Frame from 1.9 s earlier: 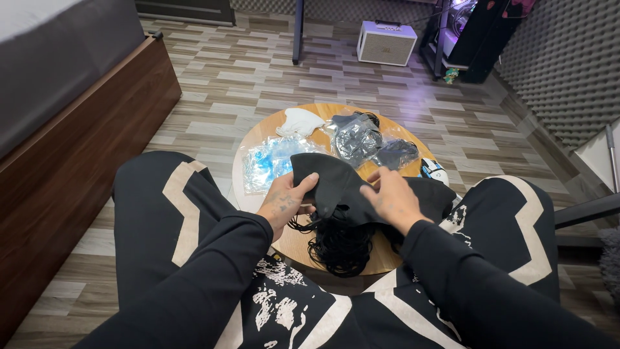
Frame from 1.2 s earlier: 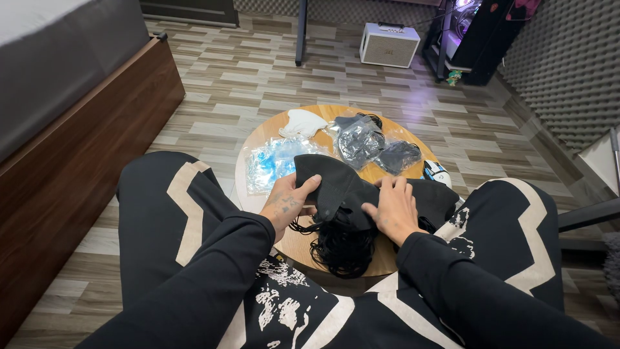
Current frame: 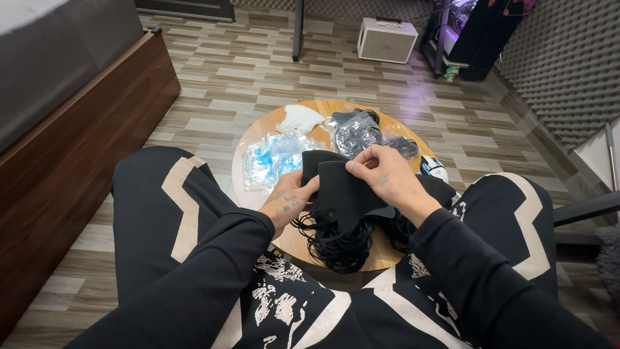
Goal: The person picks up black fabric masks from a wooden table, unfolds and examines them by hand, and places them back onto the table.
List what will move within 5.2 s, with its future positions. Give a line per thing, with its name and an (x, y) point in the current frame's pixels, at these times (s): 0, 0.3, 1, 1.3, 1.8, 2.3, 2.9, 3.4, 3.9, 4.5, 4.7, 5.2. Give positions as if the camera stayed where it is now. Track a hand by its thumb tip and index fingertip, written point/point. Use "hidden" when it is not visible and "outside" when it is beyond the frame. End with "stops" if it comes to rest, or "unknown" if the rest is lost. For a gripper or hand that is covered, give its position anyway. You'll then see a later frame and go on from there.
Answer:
stack of black fabric masks: (318, 170) (329, 184) (341, 187) (343, 192) (341, 192) (334, 183) (321, 174) (320, 174) (307, 165) (324, 180) (331, 183) (340, 188)
black fabric mask: hidden hidden hidden hidden hidden (364, 200) (364, 200) (362, 189) (390, 177) (341, 188) (339, 187) hidden
left hand: (331, 170)/(333, 181) (336, 176)/(338, 186) (333, 169)/(335, 172) (319, 155)/(321, 150) (321, 155)/(326, 156) (329, 180)/(325, 185) (317, 174)/(317, 180) (315, 173)/(316, 179) (303, 165)/(302, 173) (333, 180)/(333, 190) (338, 180)/(336, 191) (330, 172)/(335, 190)
right hand: (346, 170)/(354, 169) (339, 161)/(347, 162) (349, 161)/(346, 163) (355, 169)/(348, 172) (346, 164)/(340, 172) (359, 155)/(356, 169) (354, 204)/(371, 185) (354, 203)/(377, 177) (398, 154)/(397, 151) (343, 166)/(347, 161) (342, 166)/(349, 161) (346, 162)/(351, 157)

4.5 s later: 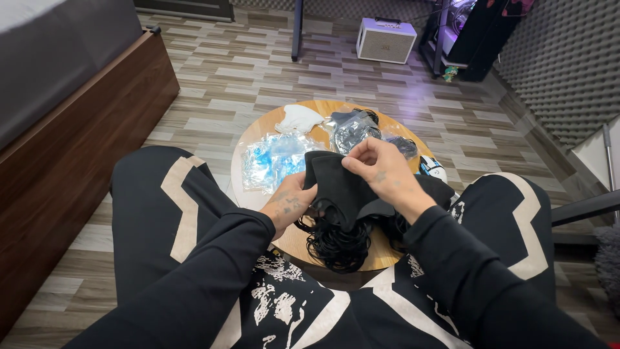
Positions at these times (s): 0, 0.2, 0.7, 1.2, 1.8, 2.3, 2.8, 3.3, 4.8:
stack of black fabric masks: (325, 179) (331, 182) (340, 187) (343, 190) (341, 189) (327, 178) (327, 177) (326, 177) (325, 171)
black fabric mask: hidden hidden hidden hidden hidden (360, 201) (360, 201) (362, 191) (385, 205)
left hand: (334, 179)/(333, 189) (338, 179)/(336, 190) (330, 171)/(335, 189) (316, 152)/(322, 147) (328, 151)/(331, 156) (318, 170)/(318, 176) (318, 171)/(320, 177) (318, 171)/(319, 175) (318, 163)/(317, 173)
right hand: (343, 165)/(348, 160) (342, 165)/(349, 160) (346, 161)/(351, 157) (355, 167)/(350, 172) (350, 161)/(345, 165) (360, 176)/(361, 174) (352, 202)/(366, 183) (352, 203)/(373, 178) (375, 177)/(369, 174)

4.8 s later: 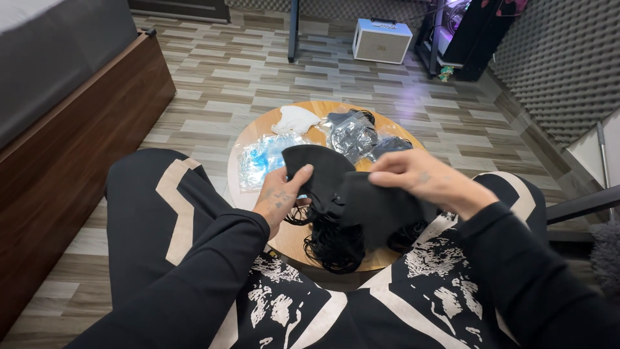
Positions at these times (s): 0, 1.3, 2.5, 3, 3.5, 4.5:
stack of black fabric masks: (321, 172) (338, 189) (334, 181) (319, 173) (319, 175) (319, 167)
black fabric mask: hidden hidden (358, 202) (358, 202) (356, 191) (373, 196)
left hand: (313, 164)/(313, 174) (331, 172)/(334, 186) (323, 175)/(321, 181) (312, 170)/(313, 175) (311, 170)/(313, 175) (313, 163)/(313, 173)
right hand: (370, 177)/(365, 174) (346, 163)/(344, 168) (356, 156)/(351, 168) (349, 204)/(368, 183) (352, 205)/(371, 181) (362, 171)/(358, 172)

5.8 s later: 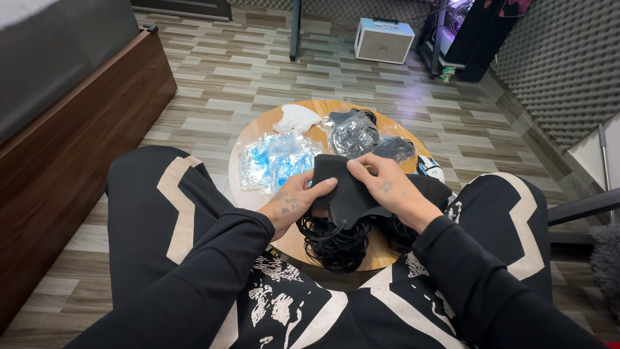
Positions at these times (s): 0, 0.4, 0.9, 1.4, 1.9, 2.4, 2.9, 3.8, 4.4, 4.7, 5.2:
stack of black fabric masks: (343, 189) (345, 190) (342, 189) (320, 172) (321, 175) (321, 174) (320, 174) (318, 172) (338, 188) (341, 187) (342, 194)
black fabric mask: hidden hidden hidden (358, 199) (358, 199) (359, 194) (363, 199) (347, 192) hidden hidden hidden
left hand: (338, 179)/(339, 178) (321, 155)/(325, 150) (324, 151)/(321, 157) (316, 169)/(311, 177) (317, 173)/(315, 179) (316, 172)/(315, 178) (316, 171)/(313, 177) (331, 173)/(326, 183) (327, 161)/(337, 181) (336, 174)/(338, 178) (320, 159)/(326, 156)
right hand: (347, 161)/(346, 168) (352, 166)/(346, 175) (352, 162)/(347, 173) (365, 166)/(365, 170) (352, 204)/(368, 185) (352, 205)/(373, 181) (369, 181)/(376, 179) (347, 172)/(348, 168) (346, 165)/(353, 163) (348, 163)/(347, 166) (356, 173)/(349, 180)

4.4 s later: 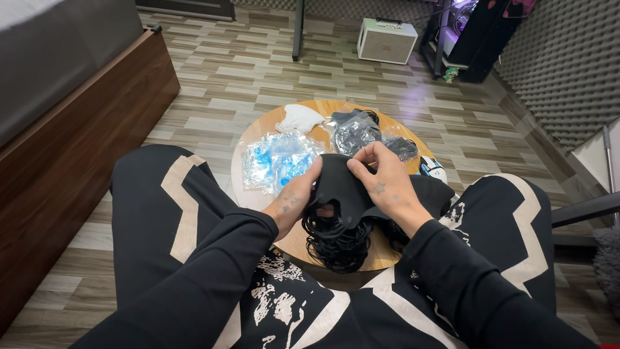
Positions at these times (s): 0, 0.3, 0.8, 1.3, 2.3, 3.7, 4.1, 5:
stack of black fabric masks: (341, 187) (344, 186) (345, 194) (345, 193) (323, 174) (320, 168) (331, 185) (346, 190)
black fabric mask: hidden hidden hidden hidden (355, 199) (358, 200) (345, 190) hidden
left hand: (330, 161)/(340, 180) (339, 174)/(341, 178) (323, 158)/(329, 156) (327, 157)/(331, 163) (317, 168)/(313, 173) (331, 173)/(325, 179) (341, 178)/(336, 192) (331, 161)/(331, 169)
right hand: (349, 164)/(355, 162) (351, 163)/(350, 166) (358, 172)/(351, 180) (361, 170)/(353, 187) (358, 200)/(369, 184) (355, 172)/(356, 168) (347, 163)/(353, 161) (353, 165)/(351, 168)

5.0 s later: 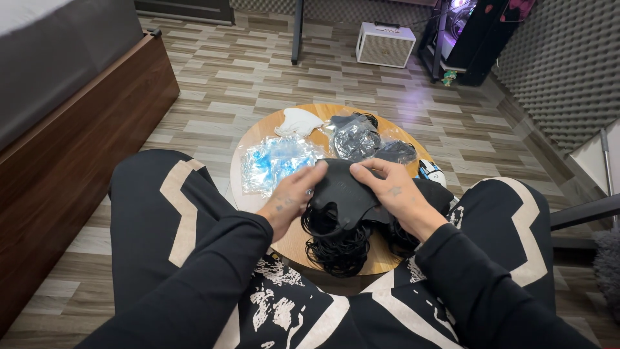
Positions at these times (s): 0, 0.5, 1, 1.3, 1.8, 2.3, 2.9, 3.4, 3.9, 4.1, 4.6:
stack of black fabric masks: (343, 193) (337, 193) (336, 185) (319, 173) (317, 175) (315, 174) (315, 176) (317, 176) (317, 175) (315, 172) (321, 166)
black fabric mask: hidden hidden hidden (352, 201) (349, 201) (344, 209) (343, 213) (345, 213) (348, 210) (366, 195) (352, 209)
left hand: (328, 164)/(328, 172) (313, 153)/(324, 157) (331, 179)/(326, 184) (313, 170)/(308, 176) (311, 172)/(308, 178) (310, 172)/(306, 178) (311, 174)/(302, 176) (312, 175)/(304, 177) (312, 174)/(304, 175) (311, 169)/(305, 173) (326, 172)/(322, 176)
right hand: (350, 168)/(348, 171) (346, 171)/(341, 183) (359, 160)/(354, 174) (360, 192)/(369, 184) (351, 210)/(366, 185) (343, 206)/(357, 187) (341, 210)/(355, 188) (357, 214)/(367, 198) (362, 201)/(369, 190) (382, 173)/(383, 169) (360, 180)/(357, 181)

